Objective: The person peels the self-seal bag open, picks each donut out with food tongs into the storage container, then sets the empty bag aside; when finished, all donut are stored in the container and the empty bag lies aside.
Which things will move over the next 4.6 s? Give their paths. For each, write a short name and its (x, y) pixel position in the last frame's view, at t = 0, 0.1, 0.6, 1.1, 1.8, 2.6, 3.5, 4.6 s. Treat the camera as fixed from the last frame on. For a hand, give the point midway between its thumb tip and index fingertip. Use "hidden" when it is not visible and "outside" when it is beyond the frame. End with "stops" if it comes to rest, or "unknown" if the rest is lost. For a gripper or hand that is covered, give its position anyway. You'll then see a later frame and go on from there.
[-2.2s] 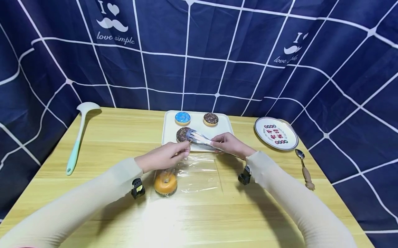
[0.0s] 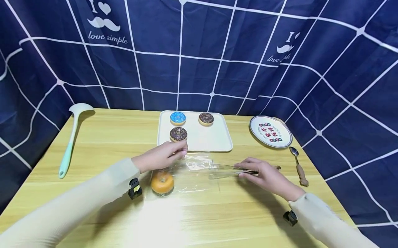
blue frosted donut: (162, 183) (162, 183) (162, 183) (162, 183) (159, 179) (165, 173) (194, 168) (206, 136)
metal food tongs: (239, 172) (236, 172) (212, 174) (202, 173) (196, 174) (203, 172) (228, 173) (239, 154)
clear self-seal plastic bag: (183, 174) (184, 174) (183, 174) (182, 174) (180, 174) (181, 175) (171, 173) (168, 175)
left hand: (190, 155) (191, 156) (191, 156) (189, 155) (187, 155) (187, 156) (175, 154) (177, 157)
right hand: (243, 171) (239, 172) (216, 176) (208, 176) (205, 176) (210, 177) (240, 176) (242, 154)

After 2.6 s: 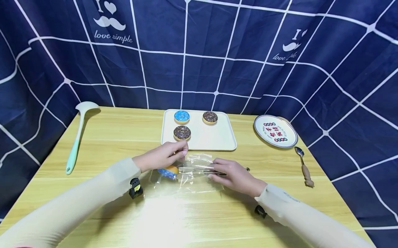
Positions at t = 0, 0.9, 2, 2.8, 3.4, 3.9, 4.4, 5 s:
blue frosted donut: (169, 172) (197, 167) (210, 135) stops
metal food tongs: (206, 171) (231, 173) (242, 154) (246, 153) (258, 144) stops
clear self-seal plastic bag: (184, 174) (175, 172) (172, 174) (176, 176) (176, 176) (176, 176) (172, 178) (169, 172)
left hand: (191, 155) (179, 153) (181, 156) (187, 158) (187, 160) (187, 161) (181, 167) (176, 170)
right hand: (214, 176) (244, 176) (246, 154) (249, 152) (266, 148) (268, 149) stops

